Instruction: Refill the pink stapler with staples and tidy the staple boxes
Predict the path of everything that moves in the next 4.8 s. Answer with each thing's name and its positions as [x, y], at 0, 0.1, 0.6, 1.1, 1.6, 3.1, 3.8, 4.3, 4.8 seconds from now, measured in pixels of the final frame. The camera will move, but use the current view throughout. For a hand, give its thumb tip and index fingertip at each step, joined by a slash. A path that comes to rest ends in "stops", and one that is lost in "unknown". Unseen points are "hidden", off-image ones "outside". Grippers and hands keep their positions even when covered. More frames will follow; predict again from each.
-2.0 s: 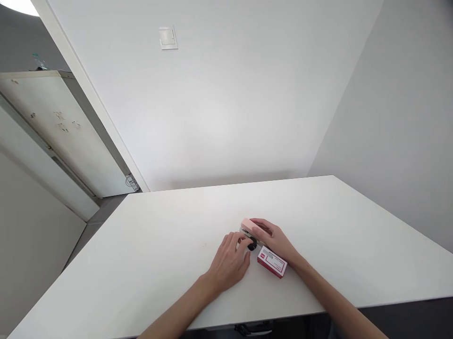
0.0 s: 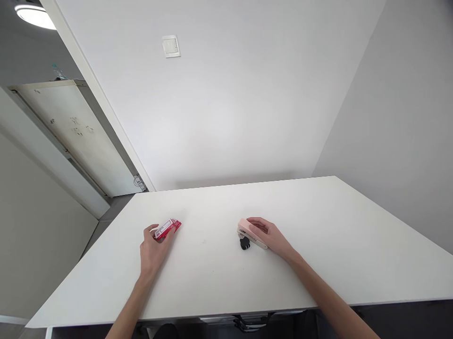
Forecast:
pink stapler: [251, 233] [251, 233] [252, 234] [252, 233] [251, 234] [253, 226] [226, 224] stops
red and white staple box: [163, 228] [163, 227] [161, 221] [160, 220] [151, 227] stops
small black binder clips: [245, 243] [245, 243] [245, 243] [245, 243] [245, 243] [183, 217] [174, 219] stops
left hand: [173, 229]/[158, 226] [172, 228]/[158, 227] [167, 229]/[152, 228] [169, 228]/[164, 221] [164, 230]/[157, 224] [199, 225]/[197, 216] [215, 232]/[217, 225] [221, 231]/[220, 227] [221, 229]/[220, 229]
right hand: [251, 226]/[246, 222] [251, 226]/[247, 222] [252, 226]/[247, 222] [252, 226]/[247, 223] [250, 230]/[245, 224] [251, 227]/[249, 218] [226, 227]/[224, 224] stops

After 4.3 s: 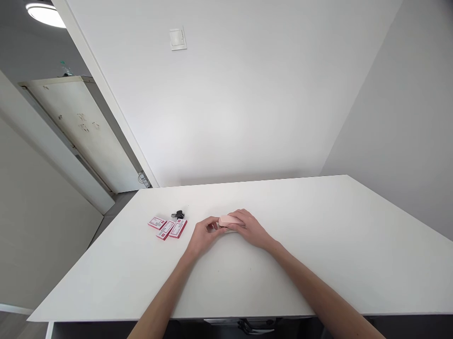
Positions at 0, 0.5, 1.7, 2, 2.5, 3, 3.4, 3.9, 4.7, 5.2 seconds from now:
left hand: [227, 228]/[225, 224] [227, 226]/[226, 226] [227, 227]/[226, 227] [227, 225]/[226, 227] [225, 224]/[225, 227] [225, 229]/[226, 231] [228, 230]/[228, 229] [230, 238]/[230, 233] [228, 236]/[230, 239] [228, 233]/[229, 237]

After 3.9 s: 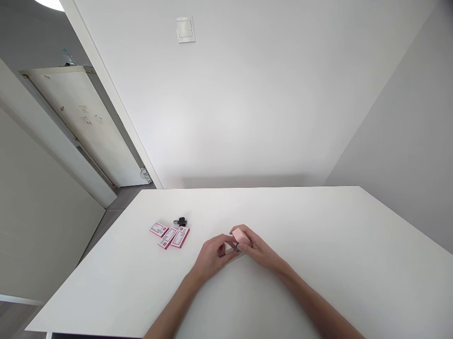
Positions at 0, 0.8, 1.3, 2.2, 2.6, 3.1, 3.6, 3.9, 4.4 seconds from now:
pink stapler: [240, 239] [238, 244] [238, 247] [233, 231] [231, 232] [212, 228] [210, 225] [207, 223] [197, 217]
left hand: [236, 252]/[236, 247] [234, 251]/[236, 254] [235, 249]/[235, 253] [208, 222]/[209, 229] [230, 242]/[218, 251] [224, 236]/[231, 249] [216, 227]/[239, 237] [215, 226]/[235, 235] [209, 226]/[216, 230]
right hand: [240, 243]/[235, 238] [239, 246]/[233, 240] [238, 248]/[233, 241] [238, 238]/[234, 217] [233, 244]/[231, 223] [237, 239]/[232, 230] [229, 256]/[224, 249] [233, 247]/[227, 248] [238, 235]/[234, 239]

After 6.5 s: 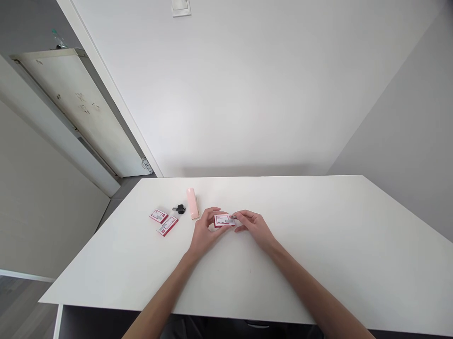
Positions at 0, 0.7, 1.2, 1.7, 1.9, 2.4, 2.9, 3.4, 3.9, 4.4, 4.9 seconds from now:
red and white staple box: [222, 220] [217, 214] [220, 220] [221, 219] [223, 217] [227, 221] [223, 223] [201, 229] [176, 230] stops
left hand: [230, 227]/[220, 211] [217, 214]/[214, 212] [218, 216]/[215, 209] [218, 217]/[217, 209] [220, 219]/[218, 210] [224, 224]/[228, 212] [229, 232]/[227, 221] [205, 231]/[200, 223] [183, 229]/[173, 218] [202, 237]/[198, 245] [228, 227]/[224, 234]
right hand: [238, 214]/[232, 218] [241, 212]/[236, 216] [236, 217]/[233, 221] [236, 220]/[233, 221] [237, 218]/[235, 214] [238, 219]/[233, 217] [233, 223]/[229, 220] [238, 216]/[235, 216] [236, 219]/[234, 218] stops

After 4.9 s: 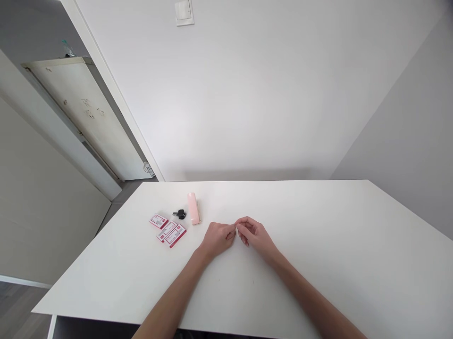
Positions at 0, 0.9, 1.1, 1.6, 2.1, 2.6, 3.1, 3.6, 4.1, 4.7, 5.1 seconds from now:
pink stapler: [193, 209] [193, 209] [193, 209] [193, 209] [193, 209] [193, 209] [193, 209] [193, 209] [193, 206] [211, 205] [229, 218]
left hand: [230, 233]/[226, 241] [228, 233]/[224, 237] [228, 232]/[223, 238] [228, 232]/[224, 238] [227, 233]/[224, 239] [227, 232]/[224, 240] [226, 231]/[223, 238] [219, 216]/[220, 216] [212, 215]/[204, 203] [212, 216]/[207, 202] [218, 219]/[226, 204]
right hand: [238, 225]/[237, 229] [237, 226]/[237, 230] [237, 226]/[237, 229] [237, 226]/[237, 230] [237, 226]/[237, 230] [237, 226]/[236, 230] [237, 227]/[237, 230] [237, 227]/[237, 231] [237, 227]/[237, 231] [237, 227]/[237, 231] [247, 217]/[247, 220]

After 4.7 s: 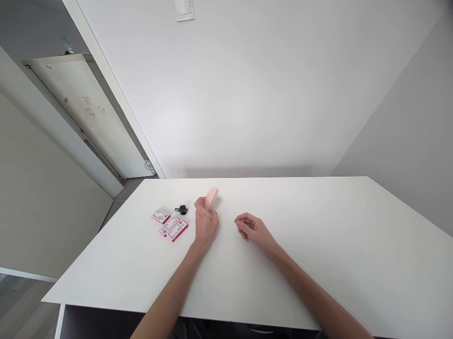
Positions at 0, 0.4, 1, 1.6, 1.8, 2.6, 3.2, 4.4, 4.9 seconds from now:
pink stapler: [211, 201] [229, 212] [231, 211] [237, 214] [238, 215] [242, 217] [248, 219] [247, 215] [247, 215]
left hand: [212, 212]/[207, 198] [218, 215]/[226, 200] [234, 225]/[224, 199] [236, 217]/[232, 219] [236, 218]/[232, 223] [243, 226]/[246, 230] [242, 229]/[240, 219] [191, 201]/[190, 196] [153, 220]/[159, 213]
right hand: [237, 221]/[236, 225] [247, 212]/[246, 215] [249, 211]/[249, 214] [240, 218]/[240, 210] [240, 218]/[240, 210] [245, 214]/[242, 211] [268, 200]/[259, 209] [244, 228]/[240, 229] [238, 236]/[233, 235]

